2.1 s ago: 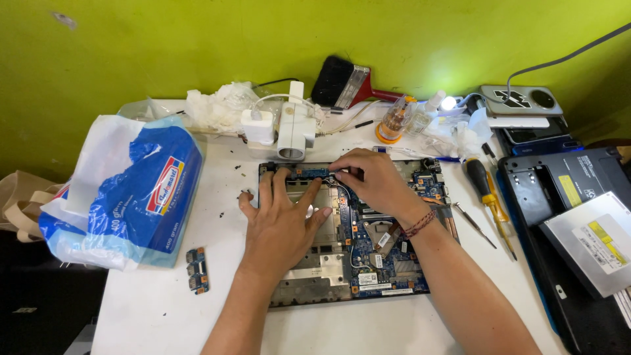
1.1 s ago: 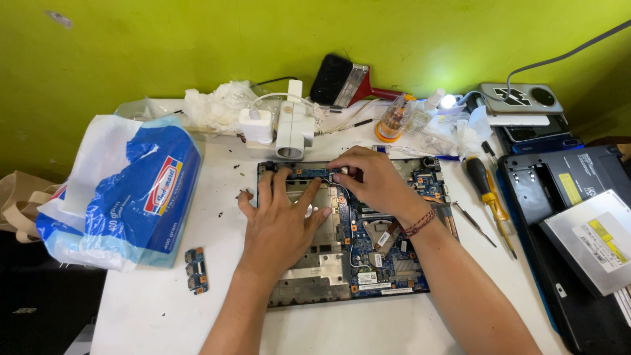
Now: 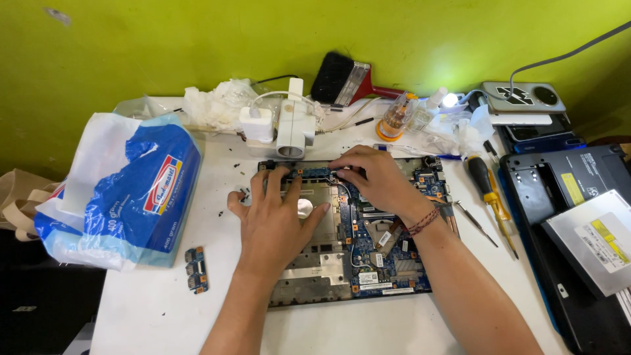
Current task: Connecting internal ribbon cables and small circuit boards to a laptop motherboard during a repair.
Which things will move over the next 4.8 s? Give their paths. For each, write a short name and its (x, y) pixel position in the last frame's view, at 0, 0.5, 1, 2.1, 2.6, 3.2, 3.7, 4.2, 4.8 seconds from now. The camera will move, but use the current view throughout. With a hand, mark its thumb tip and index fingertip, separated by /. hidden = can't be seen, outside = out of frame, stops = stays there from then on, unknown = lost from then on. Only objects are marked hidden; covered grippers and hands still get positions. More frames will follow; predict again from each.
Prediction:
left hand: (322, 205)/(298, 184) (310, 198)/(298, 189) (313, 199)/(292, 186) (320, 198)/(292, 184) (321, 200)/(292, 183) (319, 202)/(300, 184) (325, 203)/(306, 181) (326, 205)/(310, 183) (328, 208)/(311, 179)

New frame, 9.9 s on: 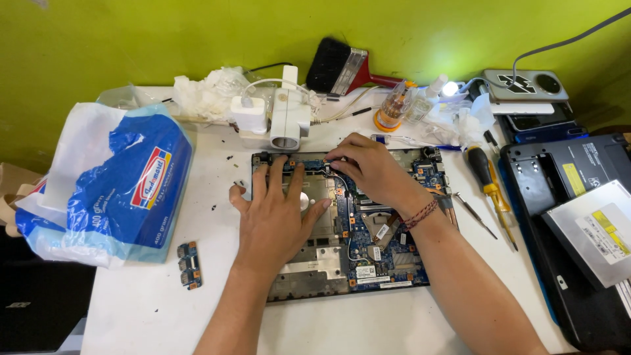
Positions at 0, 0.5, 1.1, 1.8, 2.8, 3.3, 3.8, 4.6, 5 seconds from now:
narrow blue circuit board: (306, 165) (307, 157) (377, 125) (425, 111) (364, 139) (357, 144) (366, 154) hidden hidden
left hand: (326, 200)/(299, 169) (325, 197)/(298, 163) (319, 183)/(320, 180) (323, 162)/(317, 171) (299, 156)/(300, 156) (303, 157)/(301, 159) (307, 162)/(306, 162) (314, 174)/(320, 165) (312, 175)/(321, 166)
right hand: (333, 162)/(328, 158) (338, 154)/(328, 149) (412, 128)/(401, 120) (465, 113)/(452, 107) (390, 140)/(384, 135) (385, 148)/(379, 145) (396, 156)/(389, 156) (337, 165)/(336, 165) (332, 166)/(334, 166)

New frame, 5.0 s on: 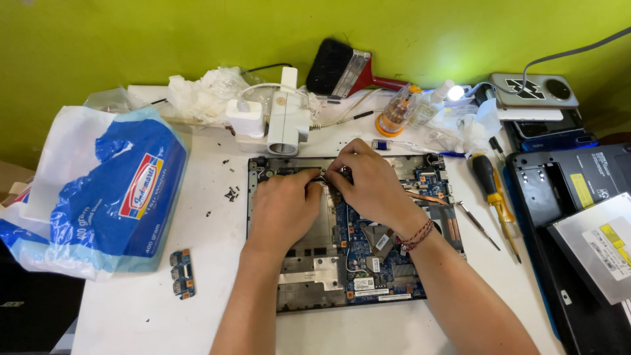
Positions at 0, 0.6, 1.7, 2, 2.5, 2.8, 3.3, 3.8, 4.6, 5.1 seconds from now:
thin metal precision screwdriver: hidden hidden (483, 144) (373, 151) (356, 160) stops
right hand: (331, 173)/(333, 173) (348, 166)/(341, 163) (473, 152)/(475, 139) (381, 142)/(383, 132) (371, 152)/(370, 143) stops

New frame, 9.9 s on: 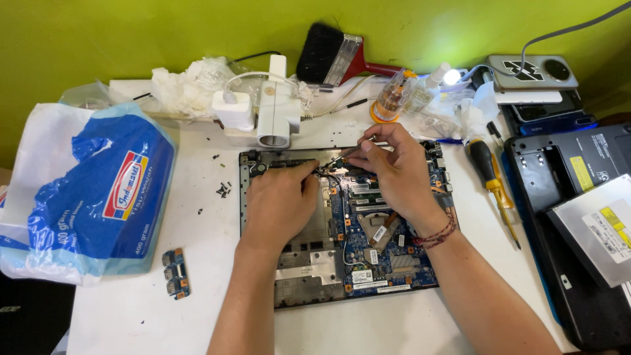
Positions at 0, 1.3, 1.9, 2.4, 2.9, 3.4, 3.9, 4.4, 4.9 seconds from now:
narrow blue circuit board: (355, 169) (355, 169) (352, 164) (356, 161) (350, 119) (324, 129) stops
thin metal precision screwdriver: (351, 151) (463, 197) hidden hidden hidden (470, 217) stops
left hand: (304, 177)/(319, 164) (306, 176)/(310, 167) (298, 173)/(303, 167) (295, 173)/(300, 167) (299, 172)/(302, 166) (303, 175)/(312, 167) stops
right hand: (368, 142)/(367, 134) (470, 192)/(469, 174) (349, 149)/(344, 147) (368, 163)/(367, 159) (376, 128)/(357, 125) (325, 161)/(326, 153) (324, 161)/(324, 157) (320, 163)/(322, 158) (325, 158)/(324, 157)

